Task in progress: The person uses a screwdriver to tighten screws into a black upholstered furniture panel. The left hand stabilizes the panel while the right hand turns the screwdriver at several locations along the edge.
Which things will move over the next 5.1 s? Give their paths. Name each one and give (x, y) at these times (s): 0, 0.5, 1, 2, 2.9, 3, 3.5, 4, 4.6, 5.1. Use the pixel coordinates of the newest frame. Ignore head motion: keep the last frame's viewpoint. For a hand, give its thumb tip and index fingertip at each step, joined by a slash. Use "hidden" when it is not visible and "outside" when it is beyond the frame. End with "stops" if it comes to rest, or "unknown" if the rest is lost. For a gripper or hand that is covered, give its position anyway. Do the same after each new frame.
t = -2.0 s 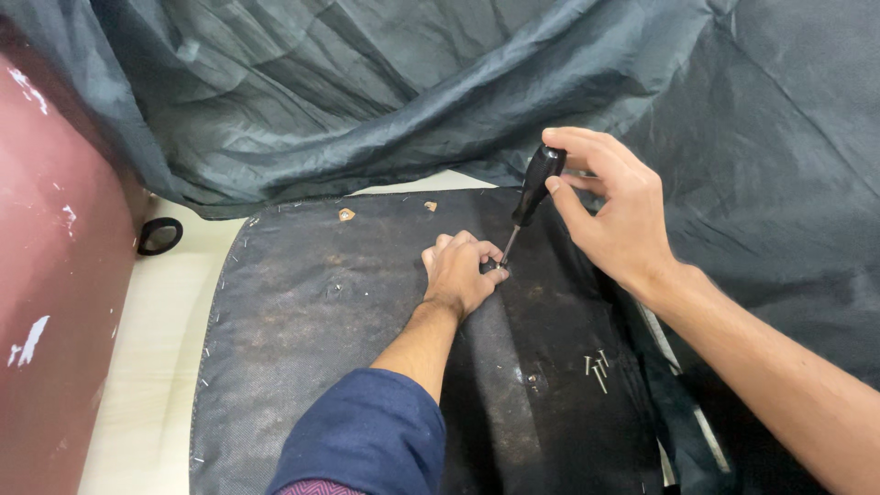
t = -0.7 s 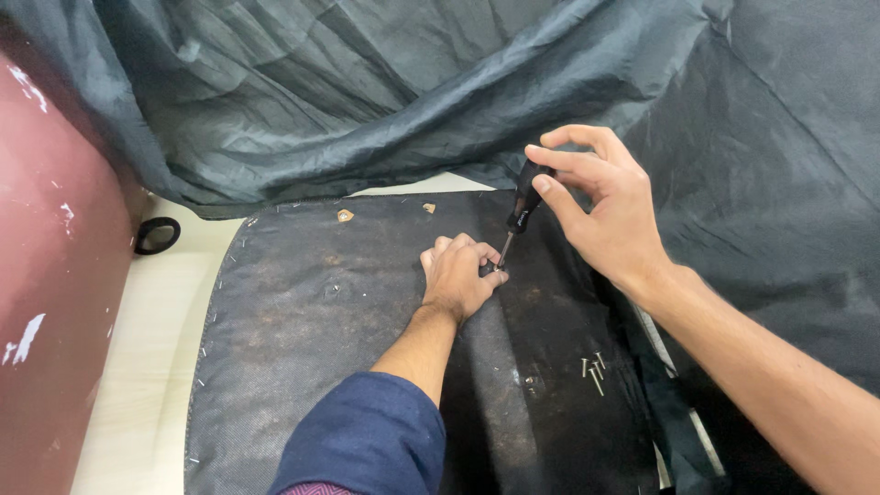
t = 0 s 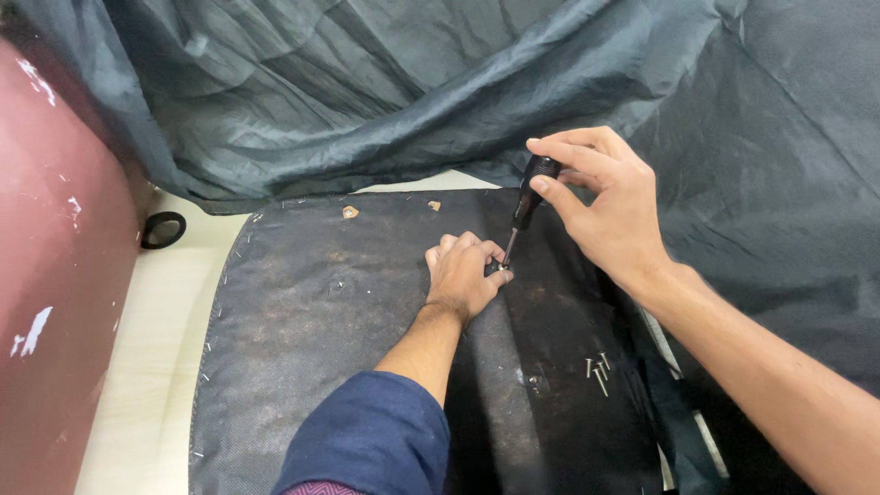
right hand: (538, 179)/(532, 140) (549, 178)/(550, 145) (536, 182)/(539, 142) (551, 169)/(536, 124) (559, 166)/(558, 134) (556, 167)/(559, 140) (548, 171)/(550, 131) (537, 174)/(553, 146) (538, 173)/(547, 143) (528, 172)/(534, 138)

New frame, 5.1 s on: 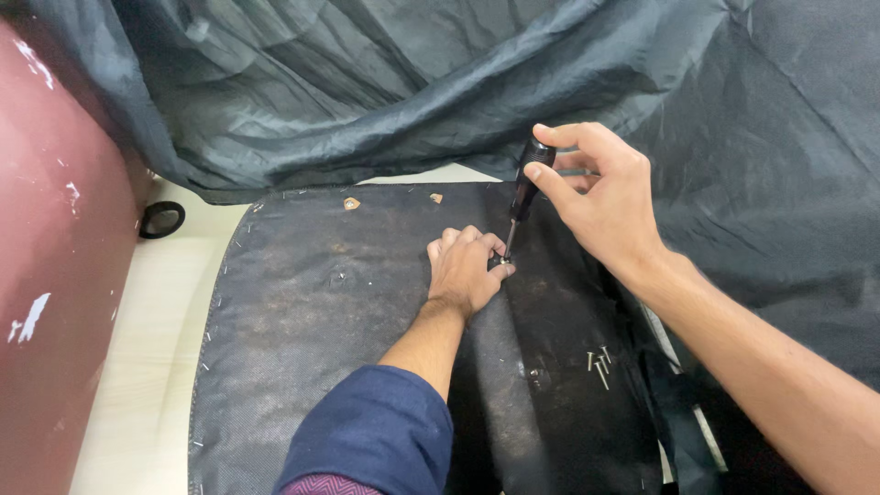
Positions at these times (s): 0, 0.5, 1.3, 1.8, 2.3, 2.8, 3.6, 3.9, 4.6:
black-handled screwdriver: (525, 193) (532, 188) (532, 189) (539, 190) (536, 189) (537, 189) (544, 191) (538, 190) (532, 193)
right hand: (532, 167)/(538, 132) (546, 161)/(546, 124) (547, 172)/(549, 131) (541, 171)/(553, 130) (549, 166)/(549, 132) (548, 158)/(548, 127) (552, 154)/(561, 135) (548, 158)/(554, 134) (542, 171)/(546, 135)

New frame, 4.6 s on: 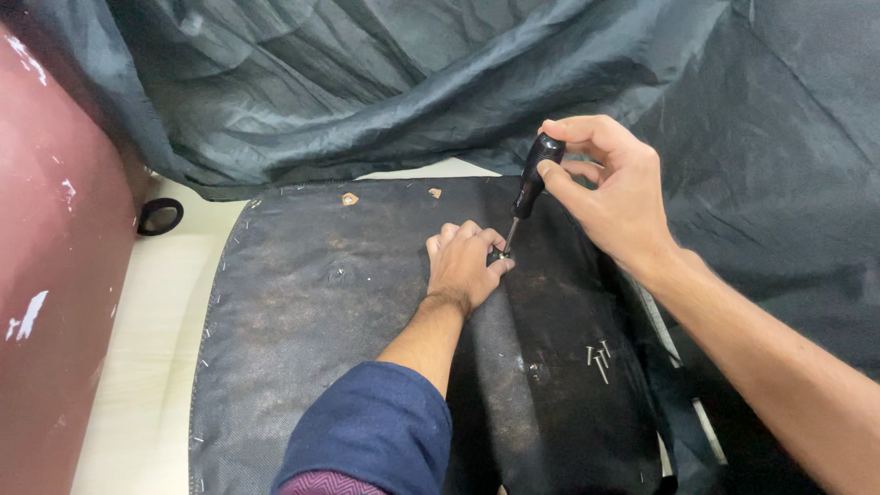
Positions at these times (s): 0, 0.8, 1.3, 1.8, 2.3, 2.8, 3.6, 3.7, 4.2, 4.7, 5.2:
right hand: (541, 166)/(544, 129) (561, 156)/(564, 124) (550, 161)/(557, 127) (551, 160)/(555, 120) (553, 160)/(556, 121) (558, 159)/(565, 122) (552, 168)/(560, 120) (553, 164)/(567, 120) (550, 162)/(551, 125) (547, 157)/(549, 131) (539, 162)/(550, 131)

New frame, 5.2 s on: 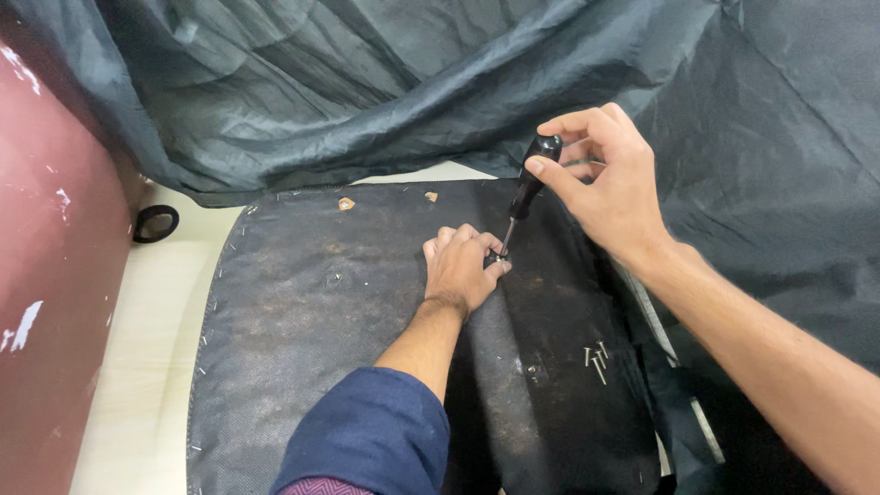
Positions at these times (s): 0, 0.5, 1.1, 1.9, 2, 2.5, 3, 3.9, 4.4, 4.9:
black-handled screwdriver: (528, 190) (528, 187) (531, 186) (542, 183) (541, 186) stops
right hand: (534, 165)/(544, 133) (541, 164)/(546, 129) (544, 162)/(548, 131) (554, 158)/(569, 121) (553, 158)/(568, 126) (559, 167)/(562, 130) (558, 157)/(561, 125) (562, 162)/(565, 130) (567, 163)/(566, 129) (552, 162)/(565, 138)

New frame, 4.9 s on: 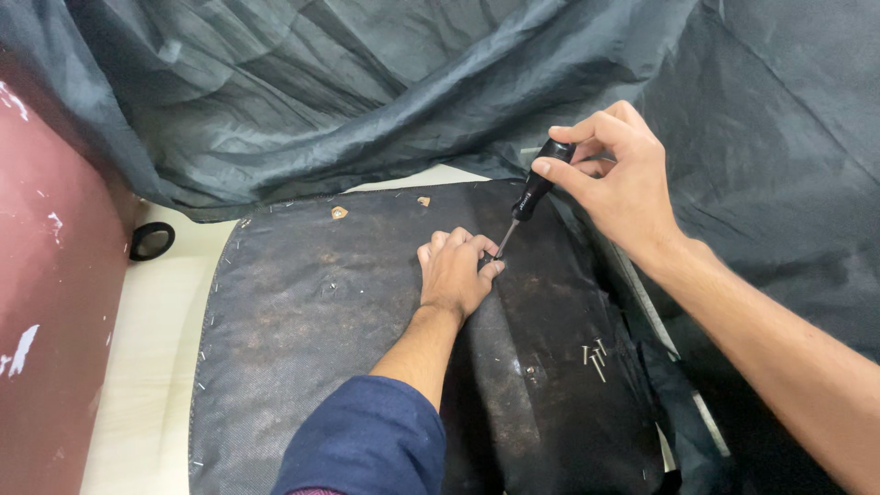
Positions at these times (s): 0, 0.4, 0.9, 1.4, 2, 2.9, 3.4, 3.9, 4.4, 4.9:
right hand: (541, 162)/(552, 138) (537, 161)/(535, 123) (548, 158)/(556, 129) (537, 160)/(544, 131) (537, 159)/(542, 123) (538, 162)/(539, 129) (536, 165)/(532, 125) (537, 167)/(537, 127) (534, 162)/(528, 122) (527, 167)/(545, 141)

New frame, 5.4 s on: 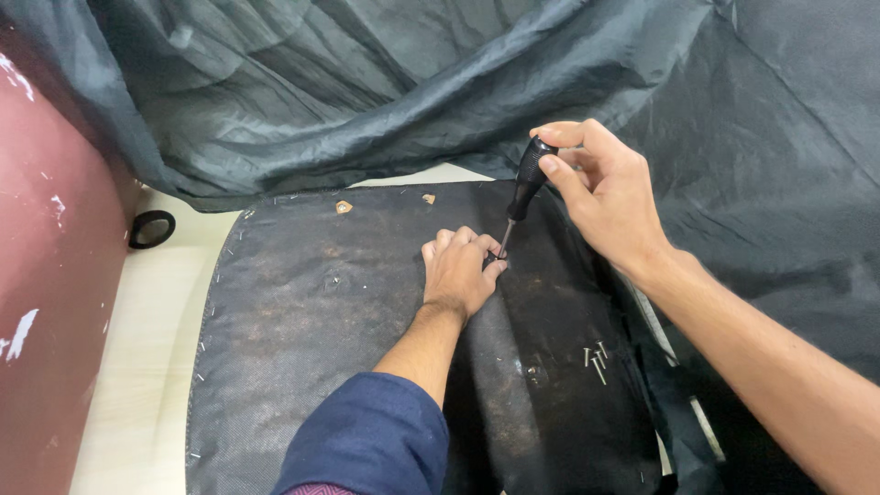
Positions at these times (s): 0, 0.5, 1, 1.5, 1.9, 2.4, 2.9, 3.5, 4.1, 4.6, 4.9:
right hand: (546, 164)/(543, 140) (541, 170)/(541, 136) (533, 176)/(530, 133) (533, 171)/(536, 134) (532, 176)/(537, 137) (540, 173)/(542, 132) (541, 164)/(541, 133) (533, 166)/(553, 142) (530, 170)/(539, 141) (521, 175)/(556, 147) (515, 171)/(555, 146)

